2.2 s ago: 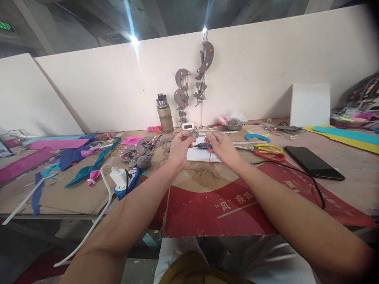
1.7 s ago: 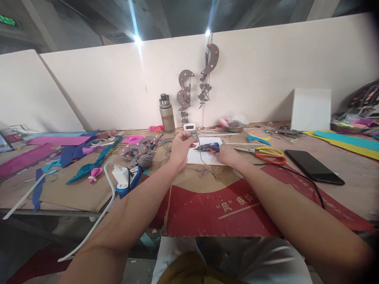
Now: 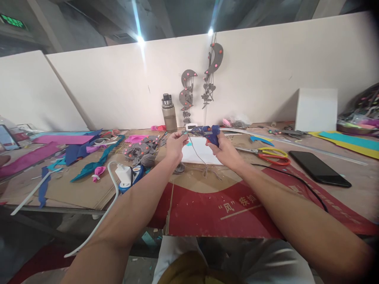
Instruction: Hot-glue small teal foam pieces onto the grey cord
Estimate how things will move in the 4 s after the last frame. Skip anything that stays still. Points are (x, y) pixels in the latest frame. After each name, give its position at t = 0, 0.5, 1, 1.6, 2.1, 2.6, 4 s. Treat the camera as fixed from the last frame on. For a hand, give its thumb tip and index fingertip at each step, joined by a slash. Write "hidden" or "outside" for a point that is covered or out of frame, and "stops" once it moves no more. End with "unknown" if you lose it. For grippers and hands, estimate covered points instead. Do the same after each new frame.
blue hot glue gun: (210, 133) (210, 133) (210, 133) (210, 133) (210, 133) (216, 137) (209, 150)
grey cord with small foam pieces: (196, 152) (196, 152) (196, 152) (196, 152) (196, 152) (197, 153) (203, 143)
left hand: (190, 134)/(183, 135) (190, 134)/(184, 135) (190, 134)/(184, 136) (190, 134)/(184, 136) (190, 134)/(183, 136) (190, 135)/(184, 136) (207, 142)/(199, 141)
right hand: (209, 143)/(209, 134) (210, 144)/(210, 135) (210, 143)/(210, 132) (210, 144)/(210, 135) (210, 144)/(209, 136) (215, 143)/(216, 143) (210, 139)/(210, 141)

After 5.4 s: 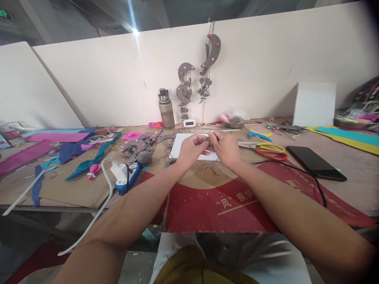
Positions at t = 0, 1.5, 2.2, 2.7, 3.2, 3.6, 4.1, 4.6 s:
grey cord with small foam pieces: (208, 142) (206, 142) (203, 142) (202, 142) (204, 142) (204, 142) (206, 143) (199, 139)
left hand: (213, 142)/(209, 141) (207, 139)/(205, 140) (203, 138)/(202, 141) (202, 137)/(201, 140) (204, 137)/(203, 140) (204, 137)/(203, 140) (205, 139)/(204, 140) (197, 135)/(195, 138)
right hand: (209, 133)/(212, 143) (209, 137)/(208, 139) (207, 140)/(206, 139) (207, 141)/(207, 143) (207, 140)/(209, 143) (206, 139)/(208, 140) (206, 140)/(207, 142) (205, 140)/(204, 140)

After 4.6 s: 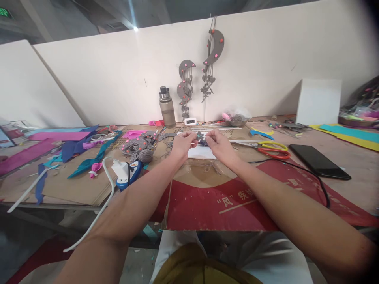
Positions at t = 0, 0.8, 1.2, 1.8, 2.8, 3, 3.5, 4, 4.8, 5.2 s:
blue hot glue gun: (203, 144) (203, 144) (212, 143) (219, 124) (208, 128) stops
grey cord with small foam pieces: (200, 137) (193, 147) (195, 145) (193, 145) stops
left hand: (198, 134)/(196, 137) (188, 127)/(188, 128) (191, 127)/(192, 128) (187, 127)/(187, 129) stops
right hand: (207, 138)/(205, 139) (216, 134)/(213, 139) (215, 150)/(219, 145) (217, 137)/(217, 131) (209, 139)/(207, 136) (209, 139)/(206, 134) stops

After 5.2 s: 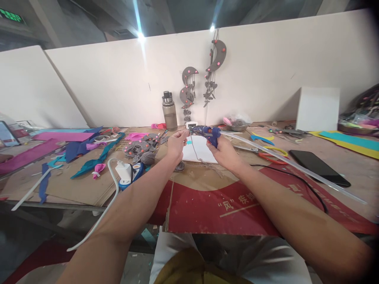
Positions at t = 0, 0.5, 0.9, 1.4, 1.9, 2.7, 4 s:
blue hot glue gun: (210, 133) (216, 132) (213, 138) (208, 147) stops
grey cord with small foam pieces: (194, 148) (193, 148) (194, 148) (199, 146) (205, 139) (205, 141) (206, 142)
left hand: (189, 131)/(189, 134) (188, 131)/(187, 133) (190, 131)/(190, 131) (197, 133)/(199, 133) (203, 135)/(203, 136) (203, 138)/(203, 141) (204, 140)/(205, 143)

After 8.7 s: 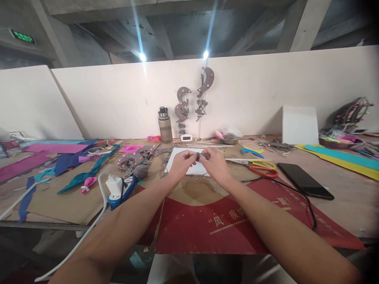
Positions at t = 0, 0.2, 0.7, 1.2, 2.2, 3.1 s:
grey cord with small foam pieces: (198, 157) (197, 157) (197, 158) (197, 158) (198, 159) (189, 152)
left hand: (198, 156)/(198, 159) (198, 157)/(198, 158) (197, 158)/(197, 160) (195, 159)/(196, 161) (197, 159)/(195, 161) (181, 148)/(181, 151)
right hand: (202, 156)/(203, 159) (202, 156)/(202, 159) (202, 158)/(202, 160) (201, 157)/(202, 160) (201, 158)/(201, 161) (199, 160)/(195, 163)

